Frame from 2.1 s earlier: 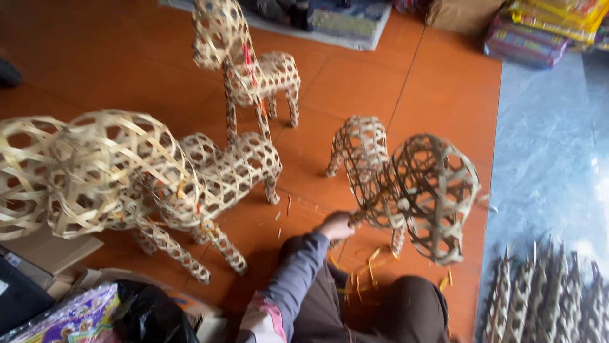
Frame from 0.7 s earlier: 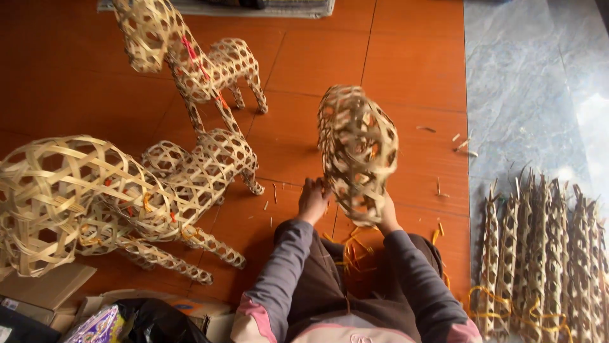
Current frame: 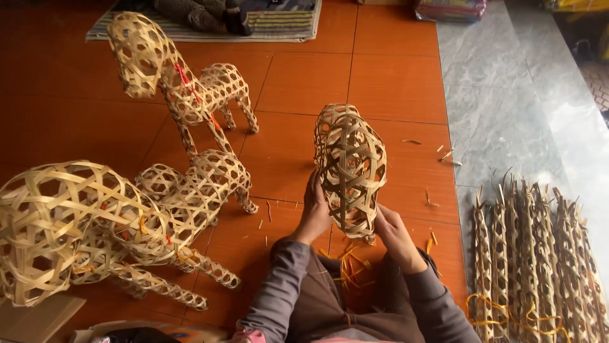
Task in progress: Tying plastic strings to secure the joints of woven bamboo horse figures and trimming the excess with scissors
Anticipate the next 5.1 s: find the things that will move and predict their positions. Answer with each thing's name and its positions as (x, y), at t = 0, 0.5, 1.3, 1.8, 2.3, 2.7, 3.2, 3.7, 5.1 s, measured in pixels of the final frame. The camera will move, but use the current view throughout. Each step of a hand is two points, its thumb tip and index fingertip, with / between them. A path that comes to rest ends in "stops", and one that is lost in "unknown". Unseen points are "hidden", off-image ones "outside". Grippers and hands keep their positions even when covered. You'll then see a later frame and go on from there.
woven bamboo horse with darker head strips: (348, 167) (349, 164) (348, 165) (343, 169) (342, 166) (346, 167) (356, 154) (364, 159) (364, 159)
left hand: (324, 214)/(319, 172) (334, 197)/(321, 171) (348, 200)/(325, 178) (333, 211)/(321, 176) (332, 204)/(320, 172) (331, 219)/(302, 192) (332, 207)/(318, 188) (323, 221)/(318, 207) (303, 270)/(304, 266)
right hand: (368, 209)/(356, 213) (378, 195)/(352, 187) (385, 183)/(358, 188) (375, 165)/(352, 134) (351, 147)/(323, 124) (412, 165)/(403, 151) (348, 215)/(352, 210) (348, 235)/(357, 217) (377, 259)/(381, 260)

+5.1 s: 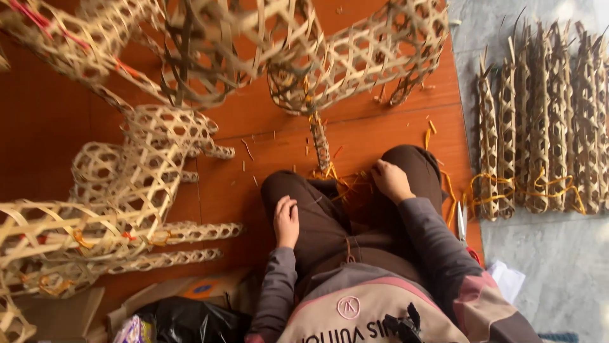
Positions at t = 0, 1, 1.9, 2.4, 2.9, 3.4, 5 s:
long yellow plastic string: hidden (342, 184) (345, 206) (347, 223) (339, 202) (351, 215) (364, 203)
left hand: (295, 206)/(296, 202) (293, 205)/(296, 199) (317, 202)/(331, 193) (330, 204)/(352, 203) (319, 201)/(321, 191) (341, 208)/(343, 192) (339, 208)/(342, 214)
right hand: (372, 172)/(377, 171) (336, 202)/(335, 199) unknown

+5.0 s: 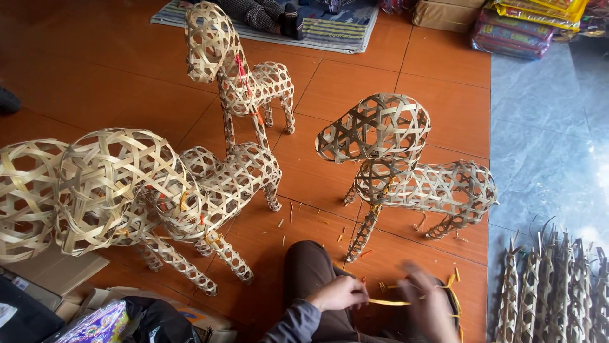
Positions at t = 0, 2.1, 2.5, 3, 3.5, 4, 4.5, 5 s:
long yellow plastic string: (392, 303) (441, 291) (419, 287) (421, 287) (422, 285) (424, 281) (428, 281) (429, 282)
left hand: (367, 298)/(366, 304) outside/(418, 324) (363, 282)/(362, 276) (359, 275)/(354, 276) (353, 274)/(349, 275) (351, 253)/(350, 258) (355, 204)/(354, 196) (370, 198)/(374, 187)
right hand: (401, 284)/(400, 267) (390, 271)/(386, 272) (362, 282)/(360, 283) (368, 283)/(368, 280) (368, 282)/(367, 280) (378, 276)/(378, 276) (378, 277)/(379, 275) (378, 280)/(380, 283)

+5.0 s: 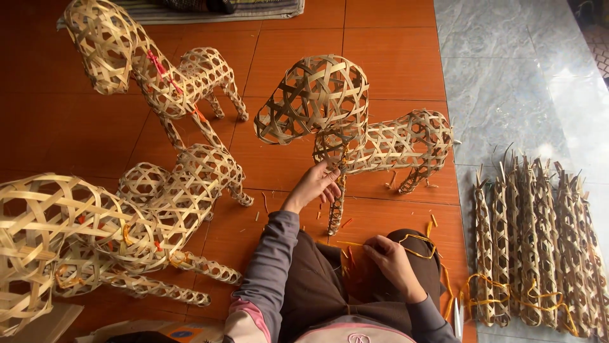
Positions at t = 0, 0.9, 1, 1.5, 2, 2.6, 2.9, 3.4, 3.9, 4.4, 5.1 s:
woven bamboo horse with darker head strips: (360, 141) (363, 150) (364, 151) (366, 151) (365, 152) (365, 152) (364, 153) (365, 152) (366, 150) (365, 152) (359, 154)
long yellow plastic string: (411, 238) (410, 225) (413, 233) (399, 230) (397, 231) (352, 183) (348, 178) (350, 181) (349, 177) (349, 180) (345, 183)
left hand: (337, 172)/(340, 159) (333, 162)/(345, 193) (336, 162)/(346, 194) (342, 168)/(354, 171) (342, 167)/(351, 189) (342, 170)/(347, 193) (342, 169)/(346, 197) (345, 167)/(352, 197) (345, 168)/(352, 195) (339, 179)/(342, 179) (327, 183)/(331, 186)
right hand: (364, 248)/(366, 251) (359, 199)/(363, 202) (357, 196)/(360, 200) (353, 201)/(356, 207) (352, 199)/(355, 208) (349, 185)/(351, 194) (347, 183)/(349, 193) (351, 182)/(353, 183) (350, 182)/(354, 195) (349, 180)/(354, 193) (343, 185)/(351, 198)

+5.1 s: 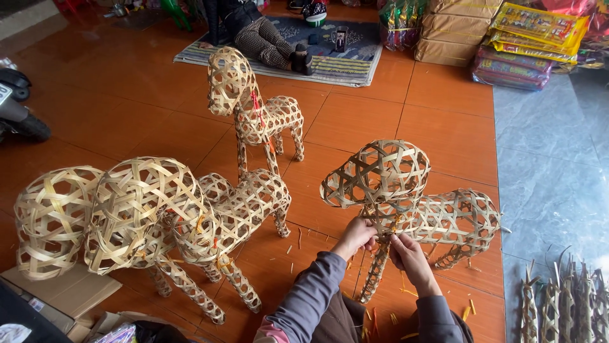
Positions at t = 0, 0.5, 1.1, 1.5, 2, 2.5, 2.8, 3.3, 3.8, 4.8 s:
long yellow plastic string: (393, 234) (395, 234) (401, 234) (401, 247) (392, 252) (368, 261) (378, 265) (367, 275) (367, 289) (380, 284)
left hand: (375, 230)/(379, 234) (376, 228)/(374, 237) (396, 255)/(396, 251) (390, 259)/(387, 262) (390, 254)/(391, 250) (383, 249)/(381, 250) (384, 242)/(384, 247) (381, 245)/(383, 245) (380, 256)/(379, 261) (378, 245)/(384, 248)
right hand: (391, 236)/(397, 251) (396, 238)/(401, 220) (397, 239)/(406, 249) (403, 253)/(405, 251) (378, 265)/(379, 268) (391, 249)/(390, 252) (392, 244)/(386, 238) (388, 245)/(390, 245) (403, 243)/(404, 250) (396, 253)/(395, 246)

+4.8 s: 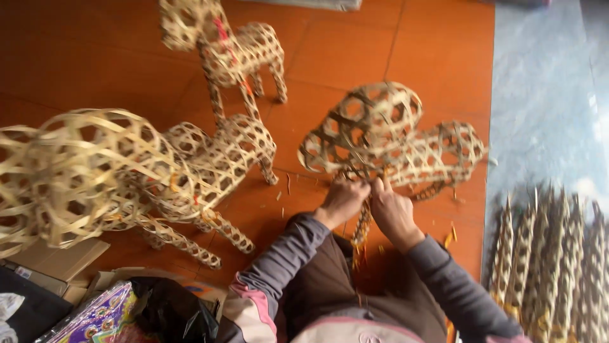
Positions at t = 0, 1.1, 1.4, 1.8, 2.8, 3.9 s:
long yellow plastic string: (362, 229) (371, 220) (380, 198) (401, 214) (404, 210) (402, 238)
left hand: (360, 191)/(366, 194) (368, 191)/(375, 196) (367, 194)/(375, 193) (370, 192)/(373, 196) (364, 188)/(368, 175) (361, 191)/(361, 177)
right hand: (378, 198)/(377, 191) (375, 196)/(378, 194) (372, 204)/(378, 207) (376, 193)/(370, 180) (368, 190)/(369, 189) (365, 189)/(363, 188)

